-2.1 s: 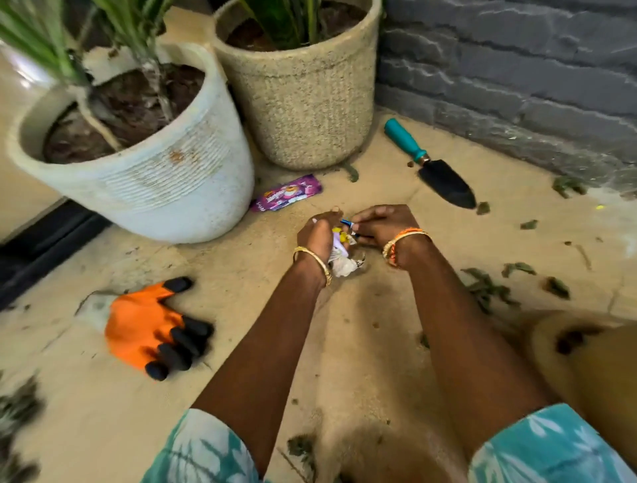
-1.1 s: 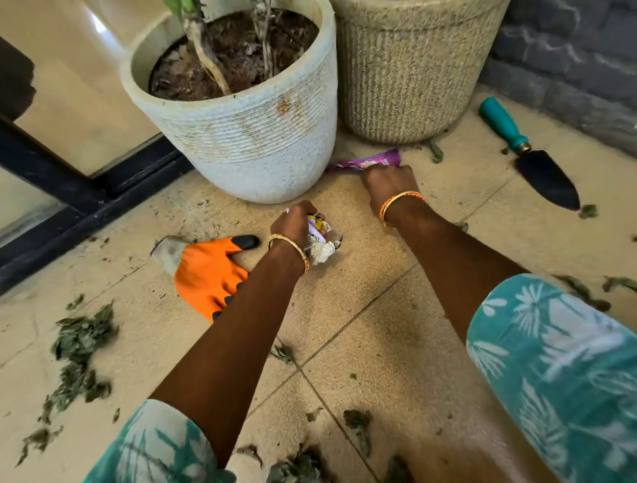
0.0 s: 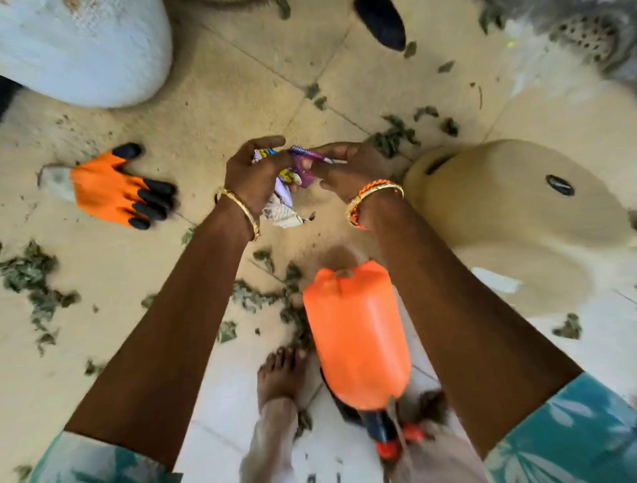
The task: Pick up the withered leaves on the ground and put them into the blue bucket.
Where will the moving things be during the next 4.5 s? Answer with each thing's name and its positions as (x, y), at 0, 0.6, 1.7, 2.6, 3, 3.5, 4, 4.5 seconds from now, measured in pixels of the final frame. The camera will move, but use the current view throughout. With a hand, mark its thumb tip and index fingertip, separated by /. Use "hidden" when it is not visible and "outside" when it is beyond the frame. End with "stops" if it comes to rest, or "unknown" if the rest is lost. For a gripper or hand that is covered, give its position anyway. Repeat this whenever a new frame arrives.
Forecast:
bunch of crumpled wrappers: (282, 192) (328, 364) hidden hidden hidden hidden outside outside
purple snack wrapper: (308, 163) (410, 304) hidden hidden hidden hidden outside outside
left hand: (298, 157)/(287, 143) (446, 358)/(517, 450) unknown
right hand: (303, 164)/(307, 160) (429, 281)/(474, 286) unknown

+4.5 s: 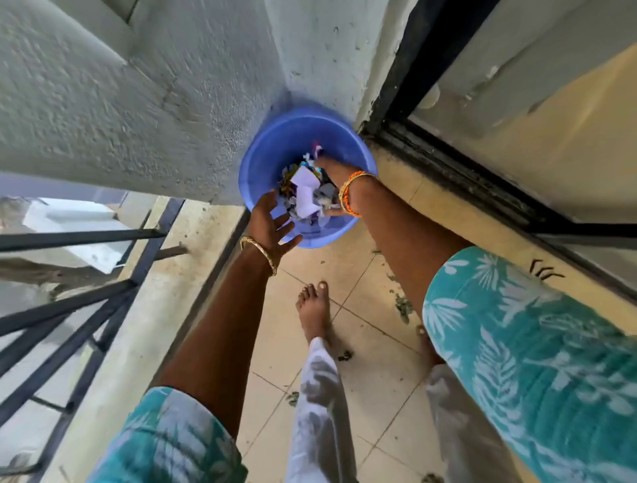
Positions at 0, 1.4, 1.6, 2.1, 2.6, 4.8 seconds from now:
purple snack wrapper: (317, 154) (298, 161) stops
bunch of withered leaves: (403, 306) (403, 306) (403, 306) (407, 301) (447, 291) (384, 256)
left hand: (279, 194)/(287, 201) (380, 330)/(383, 339) (384, 313)/(384, 318) (425, 267)/(427, 276) (457, 281)/(442, 294) (321, 290)/(327, 284)
right hand: (312, 156)/(313, 168) (417, 410)/(417, 398) (397, 364)/(407, 350) (407, 312)/(414, 300) (446, 299)/(452, 293) (396, 271)/(400, 263)

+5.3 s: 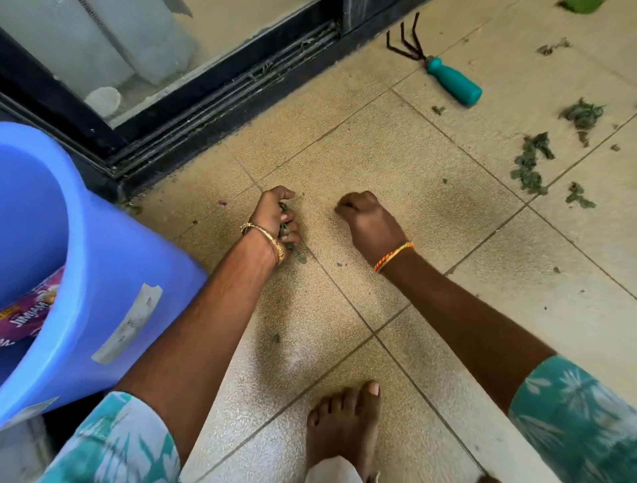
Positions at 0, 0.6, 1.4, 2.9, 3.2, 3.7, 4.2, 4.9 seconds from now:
bunch of withered leaves: (351, 227) (397, 226) (536, 287) outside outside outside outside outside
small withered leaf: (490, 365) (490, 365) (563, 345) hidden hidden hidden hidden hidden
right hand: (357, 223)/(342, 215) (427, 209)/(426, 197) (564, 352)/(556, 339) outside outside outside outside outside

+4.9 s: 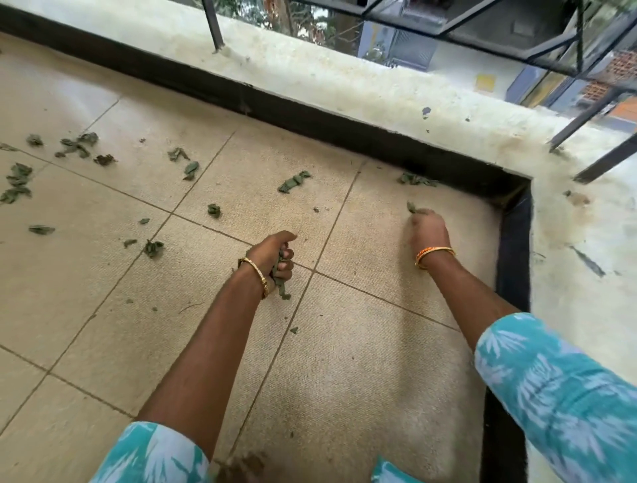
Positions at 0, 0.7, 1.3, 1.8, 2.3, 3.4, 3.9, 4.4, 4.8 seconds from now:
bunch of withered leaves: (280, 273) (274, 272) (269, 266) (272, 260) (268, 242) (258, 268) (219, 291) (211, 316) (188, 313)
curled withered leaf: (412, 209) (282, 257) hidden hidden hidden hidden hidden hidden hidden
withered leaf sprig: (417, 180) (417, 180) (403, 174) (369, 181) (270, 224) hidden hidden hidden hidden
long withered leaf: (294, 182) (294, 182) (294, 182) (294, 182) (294, 182) (264, 255) hidden hidden hidden
left hand: (295, 237)/(284, 248) (278, 241)/(289, 260) (290, 233)/(277, 247) (279, 234)/(291, 240) (266, 221)/(273, 230) (256, 249)/(269, 251) (223, 266)/(218, 278) (206, 281)/(220, 296) (180, 287)/(183, 296)
right hand: (423, 228)/(415, 216) (290, 247)/(286, 226) (401, 177)/(410, 172) (359, 189)/(356, 182) (290, 210)/(280, 204) (273, 249)/(259, 235) (299, 294)/(285, 272) (220, 288)/(213, 278) (222, 272)/(228, 249)

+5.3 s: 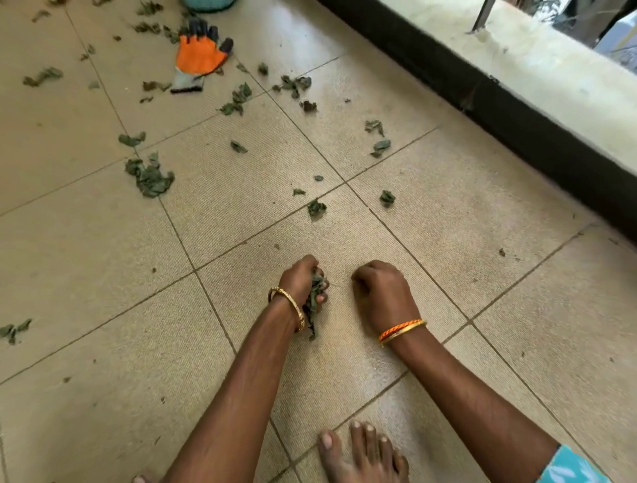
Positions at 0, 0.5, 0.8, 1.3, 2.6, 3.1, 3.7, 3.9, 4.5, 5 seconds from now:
bunch of withered leaves: (315, 294) (304, 267) (273, 240) (273, 259) (274, 263) (317, 247) (319, 243) (320, 242) (298, 210) (311, 192)
dark crumpled withered leaf: (317, 209) (317, 209) (317, 209) (320, 223) hidden hidden hidden hidden hidden hidden
round withered leaf: (387, 198) (387, 198) (387, 198) (387, 198) (387, 198) (387, 198) (323, 225) hidden hidden hidden
curled withered leaf: (380, 147) (380, 147) (380, 147) (380, 147) (380, 147) (380, 147) (380, 147) (380, 147) (372, 155) (317, 177)
left hand: (317, 264)/(317, 275) (304, 236)/(309, 248) (268, 218)/(272, 224) (272, 236)/(278, 243) (270, 234)/(279, 243) (314, 216)/(320, 230) (321, 216)/(325, 227) (323, 210)/(329, 224) (303, 191)/(300, 196) (313, 173)/(324, 179)
right hand: (360, 280)/(351, 279) (308, 238)/(301, 217) (300, 215)/(293, 173) (327, 228)/(317, 218) (308, 205)/(299, 206) (347, 208)/(347, 194) (324, 224)/(328, 217) (324, 224)/(325, 214) (384, 157)/(374, 158) (319, 174)/(331, 162)

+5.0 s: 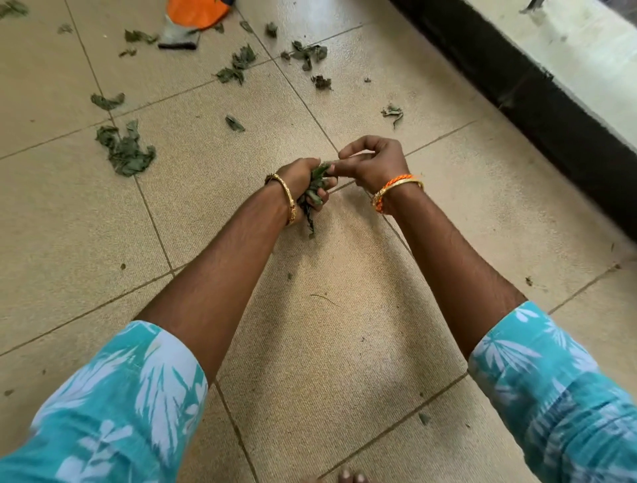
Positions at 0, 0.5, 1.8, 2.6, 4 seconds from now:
bunch of withered leaves: (316, 187) (317, 153) (146, 89) (9, 250) outside
left hand: (319, 164)/(333, 174) (318, 135)/(322, 143) (153, 69)/(152, 79) (5, 227)/outside outside
right hand: (326, 167)/(342, 154) (388, 130)/(380, 118) (159, 58)/(147, 50) (70, 181)/(31, 185) outside

